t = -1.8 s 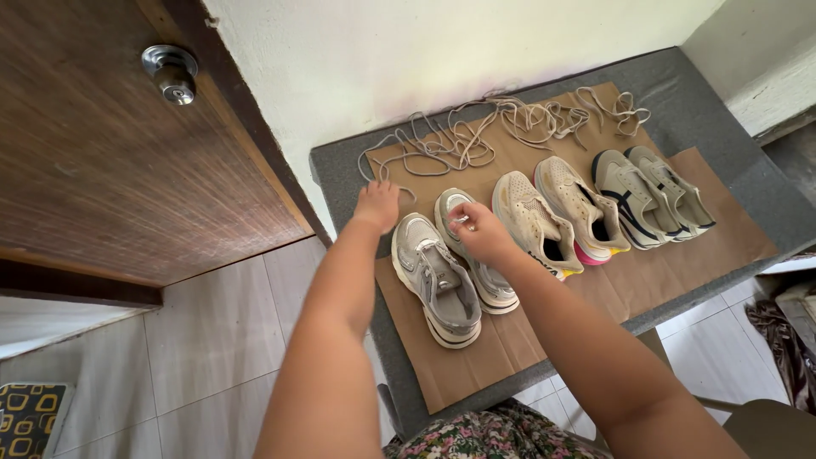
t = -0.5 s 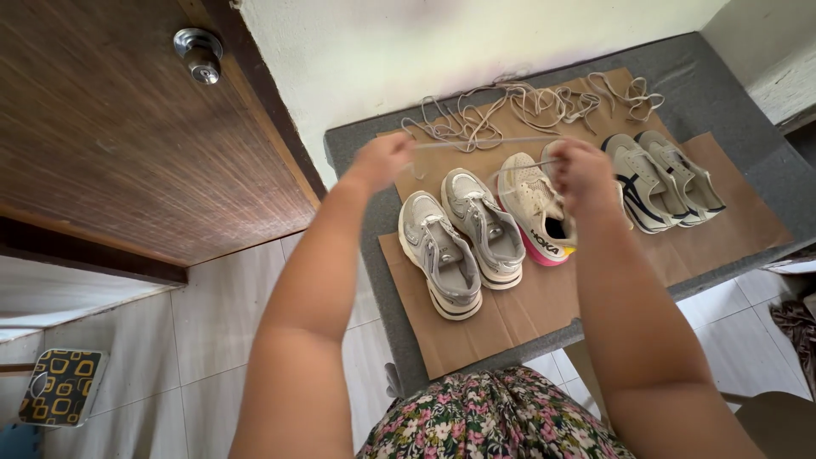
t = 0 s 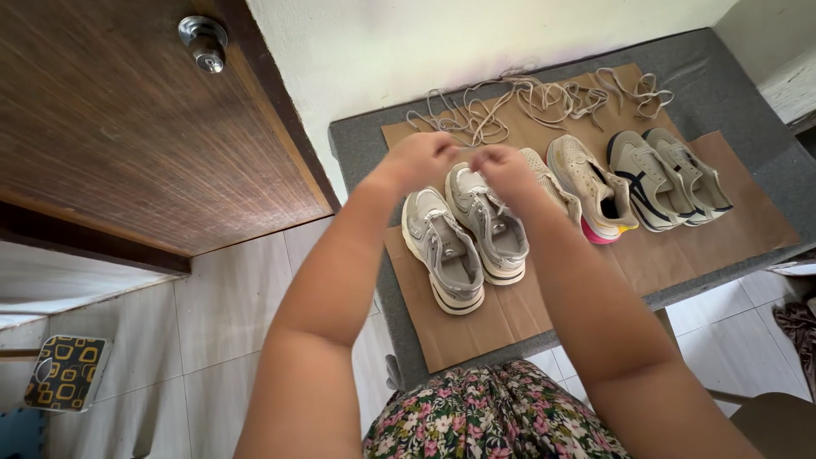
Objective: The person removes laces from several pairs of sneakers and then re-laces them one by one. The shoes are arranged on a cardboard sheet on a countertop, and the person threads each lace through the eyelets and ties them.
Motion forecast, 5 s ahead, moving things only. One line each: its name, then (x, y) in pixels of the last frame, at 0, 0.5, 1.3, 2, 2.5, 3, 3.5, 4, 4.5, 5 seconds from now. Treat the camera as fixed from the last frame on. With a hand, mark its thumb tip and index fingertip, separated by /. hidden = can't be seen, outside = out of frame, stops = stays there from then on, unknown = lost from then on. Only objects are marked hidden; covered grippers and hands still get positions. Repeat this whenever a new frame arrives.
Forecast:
light grey shoelace: (464, 150) (440, 187) (458, 211) (459, 213) (458, 215) (460, 214) (451, 178) (521, 153) (474, 154) (523, 143)
left hand: (452, 154)/(448, 156) (409, 186)/(420, 179) (449, 228)/(438, 217) (448, 228)/(442, 223) (449, 225)/(442, 224) (436, 224)/(434, 218) (433, 123)/(426, 123) (453, 181)/(457, 190) (471, 129)/(473, 135) (484, 176)/(466, 170)
right hand: (477, 158)/(473, 165) (457, 173)/(466, 142) (459, 213)/(459, 208) (462, 217)/(461, 212) (457, 219)/(457, 215) (463, 209)/(457, 199) (442, 157)/(443, 162) (519, 94)/(507, 109) (475, 150)/(468, 156) (582, 91)/(572, 97)

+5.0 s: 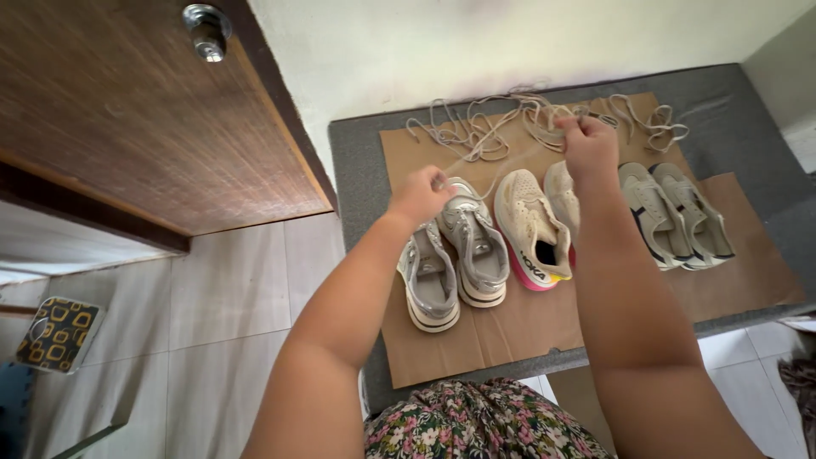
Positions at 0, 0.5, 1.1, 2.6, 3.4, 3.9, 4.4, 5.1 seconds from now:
light grey shoelace: (500, 163) (555, 173) (541, 172) (481, 178) (482, 157) (541, 187) (497, 176) (459, 189)
left hand: (457, 191)/(443, 183) (561, 174)/(565, 169) (526, 172)/(521, 180) (415, 227)/(407, 222) (475, 205)/(453, 154) (455, 222)/(455, 201) (417, 206)/(417, 216) (464, 179)/(469, 160)
right hand: (563, 119)/(554, 123) (577, 157)/(565, 163) (572, 178)/(563, 170) (573, 116)/(565, 128) (623, 65)/(606, 75) (685, 153)/(667, 156) (647, 117)/(628, 122) (459, 169)/(457, 180)

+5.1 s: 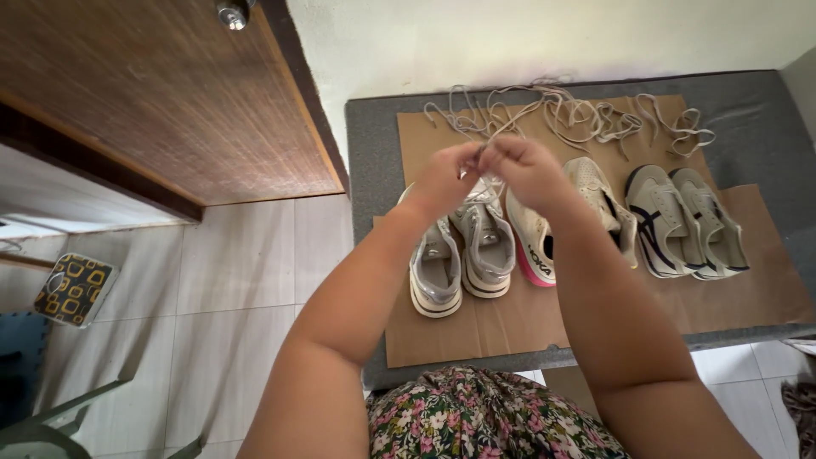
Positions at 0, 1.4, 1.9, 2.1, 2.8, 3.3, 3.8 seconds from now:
light grey shoelace: (482, 176) (489, 195) (476, 198) (476, 201) (471, 183) (426, 211) (423, 211)
left hand: (488, 167)/(495, 148) (457, 200)/(455, 188) (455, 213)/(449, 206) (431, 227)/(426, 220) (413, 131)/(422, 123) (424, 199)/(420, 198) (415, 209)/(410, 202)
right hand: (485, 155)/(481, 166) (549, 166)/(546, 170) (504, 131)/(495, 135) (517, 101)/(506, 104) (492, 90)/(491, 90) (421, 188)/(424, 188) (434, 226)/(431, 220)

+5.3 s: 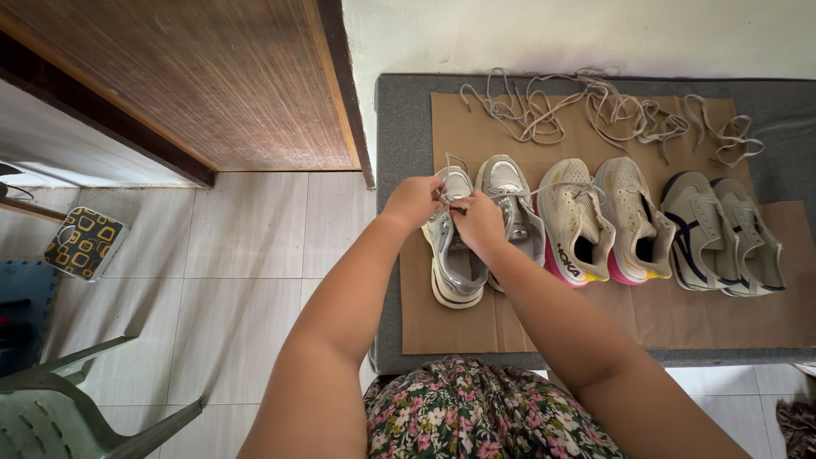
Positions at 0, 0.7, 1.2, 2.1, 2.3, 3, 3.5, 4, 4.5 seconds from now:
light grey shoelace: (456, 199) (454, 200) (456, 199) (506, 193) (508, 194) (480, 197) (486, 196) (488, 206) (487, 195)
left hand: (439, 206)/(440, 193) (443, 212)/(440, 198) (447, 205)/(445, 194) (443, 189)/(445, 177) (464, 207)/(472, 200) (471, 216)/(470, 182) (458, 224)/(451, 192) (459, 210)/(457, 199) (482, 201)/(481, 196)
right hand: (451, 213)/(451, 206) (454, 214)/(455, 211) (454, 214)/(458, 212) (599, 136)/(601, 140) (576, 140)/(584, 145) (476, 204)/(473, 207) (527, 170)/(522, 188) (497, 216)/(505, 234) (492, 205)/(486, 194)

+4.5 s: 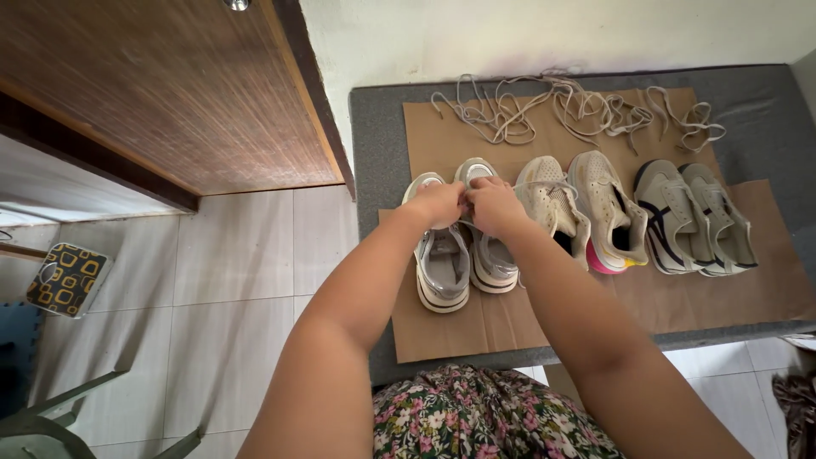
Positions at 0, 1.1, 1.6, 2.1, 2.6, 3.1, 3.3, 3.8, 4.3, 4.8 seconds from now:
light grey shoelace: (467, 198) (482, 192) (458, 198) (455, 204) (454, 207) (454, 210) (453, 210) (451, 207) (434, 188) (451, 206)
left hand: (463, 204)/(462, 199) (479, 190)/(482, 188) (453, 206)/(449, 182) (438, 218)/(438, 215) (446, 222)/(444, 217) (447, 223)/(444, 220) (449, 224)/(445, 220) (445, 221)/(444, 220) (402, 149)/(402, 146) (441, 217)/(444, 195)
right hand: (472, 207)/(466, 197) (490, 164)/(487, 168) (455, 207)/(456, 202) (463, 203)/(463, 199) (460, 209)/(463, 201) (458, 208)/(463, 203) (455, 211)/(460, 206) (452, 215)/(457, 212) (450, 218)/(458, 200) (449, 192)/(457, 191)

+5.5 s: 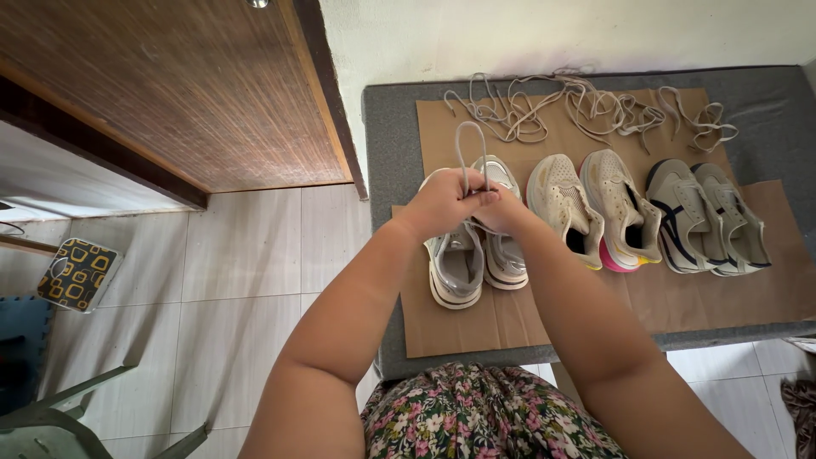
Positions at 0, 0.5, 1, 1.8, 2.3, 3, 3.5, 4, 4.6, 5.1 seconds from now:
light grey shoelace: (472, 172) (462, 203) (467, 202) (471, 214) (470, 180) (482, 176) (471, 182) (470, 190) (502, 168) (469, 200)
left hand: (492, 197)/(492, 193) (447, 207)/(449, 186) (448, 205)/(450, 192) (451, 219)/(449, 207) (459, 177)/(458, 185) (505, 151)/(507, 158) (452, 209)/(453, 207) (454, 221)/(453, 215) (459, 196)/(457, 183) (422, 139)/(431, 149)
right hand: (466, 203)/(461, 196) (460, 207)/(463, 209) (468, 212)/(472, 208) (475, 187)/(474, 184) (487, 162)/(479, 170) (491, 164)/(484, 166) (488, 165)/(480, 176) (479, 166)/(468, 179) (542, 119)/(530, 108) (482, 192)/(481, 194)

